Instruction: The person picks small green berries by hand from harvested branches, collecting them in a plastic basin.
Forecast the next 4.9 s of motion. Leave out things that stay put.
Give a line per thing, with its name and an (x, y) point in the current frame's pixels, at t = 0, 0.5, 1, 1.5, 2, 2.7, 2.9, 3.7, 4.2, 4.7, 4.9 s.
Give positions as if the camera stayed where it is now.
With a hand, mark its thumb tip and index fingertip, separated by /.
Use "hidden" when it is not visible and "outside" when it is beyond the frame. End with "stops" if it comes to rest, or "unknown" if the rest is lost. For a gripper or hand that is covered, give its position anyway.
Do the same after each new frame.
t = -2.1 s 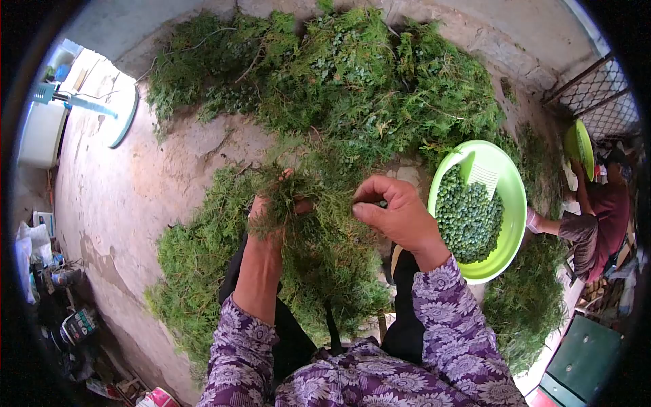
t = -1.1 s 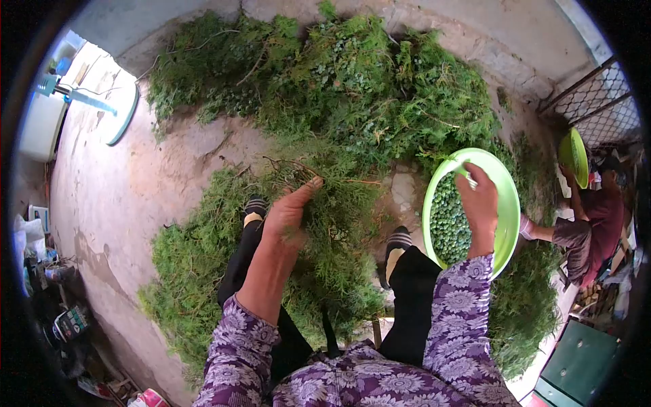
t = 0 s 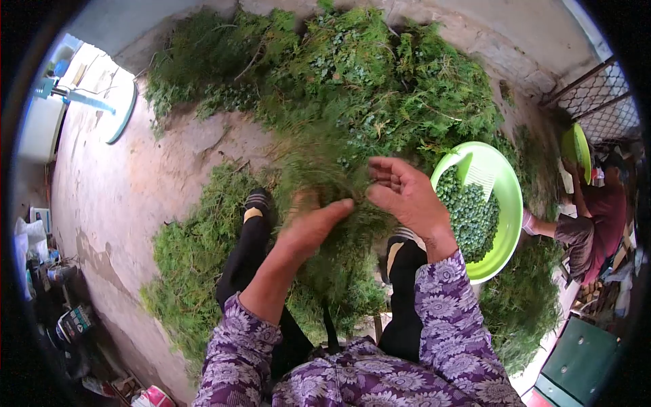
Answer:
feathery cypress sprig: (323, 188) (392, 171) (323, 127) (160, 213) stops
cypress branch with woody stem and berries: hidden hidden hidden (336, 144) (336, 148) (370, 263) (395, 353) (405, 406) outside outside outside
left hand: (350, 203)/(348, 185) (365, 244)/(352, 210) (345, 271)/(350, 257) (334, 276)/(341, 262) (333, 273)/(339, 258) (329, 311)/(321, 280) (317, 330)/(283, 290) outside outside outside/(337, 394) outside/(356, 399)
right hand: (371, 189)/(370, 168) (369, 185)/(378, 163) (301, 168)/(295, 140) (304, 177)/(312, 167) (323, 168)/(329, 165) (396, 254)/(388, 242) (406, 353)/(398, 337) (511, 388)/(494, 375) outside outside outside

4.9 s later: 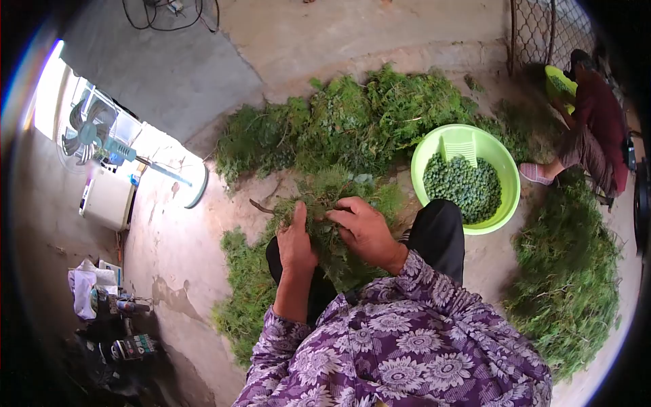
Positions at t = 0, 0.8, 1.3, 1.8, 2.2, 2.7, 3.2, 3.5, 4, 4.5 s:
cypress branch with woody stem and berries: (336, 214) (353, 226) (361, 235) (359, 240) (358, 240) (362, 242) (361, 244) (360, 240) (358, 240) (364, 239)
left hand: (305, 205)/(301, 203) (352, 266)/(334, 239) (351, 230)/(346, 207) (343, 226)/(344, 225) (349, 228)/(347, 229) (345, 226)/(348, 225) (340, 213)/(341, 215) (373, 227)/(367, 216) (363, 224)/(362, 215) (359, 222)/(358, 222)
right hand: (345, 226)/(331, 211) (354, 208)/(360, 217) (355, 221)/(360, 223) (360, 218)/(363, 201) (356, 222)/(359, 207) (380, 197)/(375, 200) (395, 181)/(372, 193) (387, 184)/(355, 198) (371, 197)/(356, 197) (389, 192)/(381, 186)

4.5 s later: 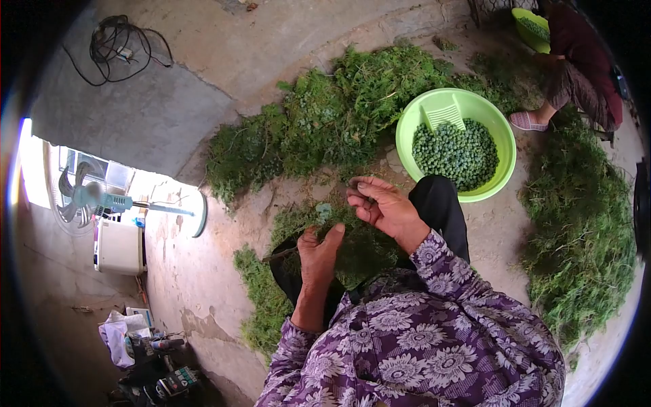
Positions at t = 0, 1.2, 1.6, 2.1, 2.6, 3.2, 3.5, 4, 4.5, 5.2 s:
handful of small green berries: (364, 201) (346, 211) (352, 215) (360, 221) (366, 225) (370, 197) (359, 196) (352, 209) (352, 211) (353, 216)
left hand: (338, 226)/(338, 225) (343, 226)/(351, 235) (348, 233)/(354, 236) (338, 236)/(347, 233) (338, 235)/(344, 245) (324, 231)/(330, 241) (323, 220)/(325, 226) (353, 225)/(348, 215) (350, 226)/(349, 221) (335, 219)/(334, 221)
right hand: (363, 186)/(355, 182) (336, 226)/(332, 210) (341, 222)/(337, 220) (353, 214)/(342, 211) (348, 213)/(341, 212) (363, 183)/(359, 185) (367, 168)/(348, 183) (359, 177)/(340, 196) (359, 178)/(338, 199) (352, 195)/(343, 201)

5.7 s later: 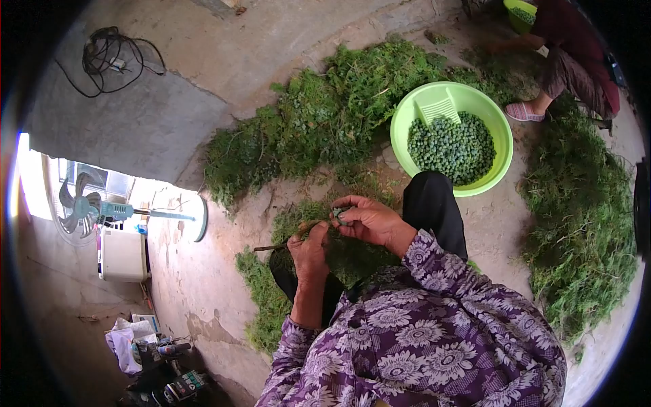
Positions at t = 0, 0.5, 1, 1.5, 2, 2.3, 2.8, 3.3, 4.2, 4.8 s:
cypress branch with woody stem and berries: (344, 242) (343, 243) (340, 240) (342, 239) (343, 237) (340, 232) (316, 220) (320, 216) (343, 182) (333, 208)
handful of small green berries: (342, 216) (349, 219) (349, 221) (353, 223) (353, 220) (414, 143) hidden hidden hidden hidden
left hand: (322, 224)/(323, 228) (314, 223)/(313, 222) (342, 221)/(341, 209) (345, 223)/(341, 212) (340, 220)/(339, 218) (297, 213)/(299, 218) (264, 206)/(267, 212) (278, 206)/(281, 210) (321, 236)/(308, 221) (316, 215)/(325, 204)
right hand: (343, 216)/(335, 205) (348, 204)/(338, 208) (347, 191)/(332, 214) (343, 193)/(332, 206) (346, 207)/(343, 208) (418, 123)/(408, 129) (426, 161)/(423, 159) (328, 213)/(329, 199) (355, 165)/(355, 161) (352, 174)/(347, 179)

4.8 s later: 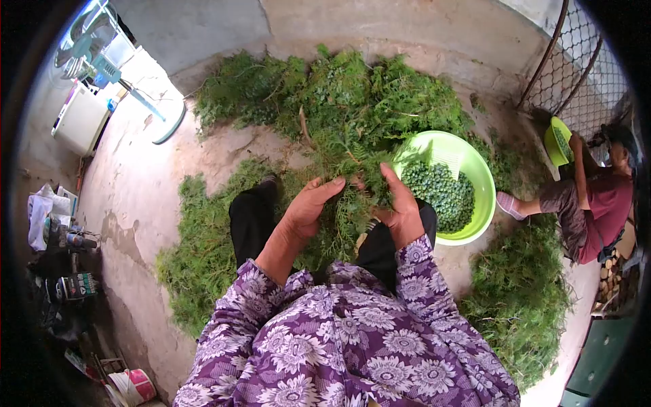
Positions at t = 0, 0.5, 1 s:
cypress branch with woody stem and berries: (351, 183) (330, 193) (328, 193)
left hand: (342, 179)/(350, 175) (317, 168)/(325, 170) (324, 173)/(325, 169)
right hand: (383, 164)/(371, 165) (378, 196)/(369, 194) (346, 201)/(343, 192)

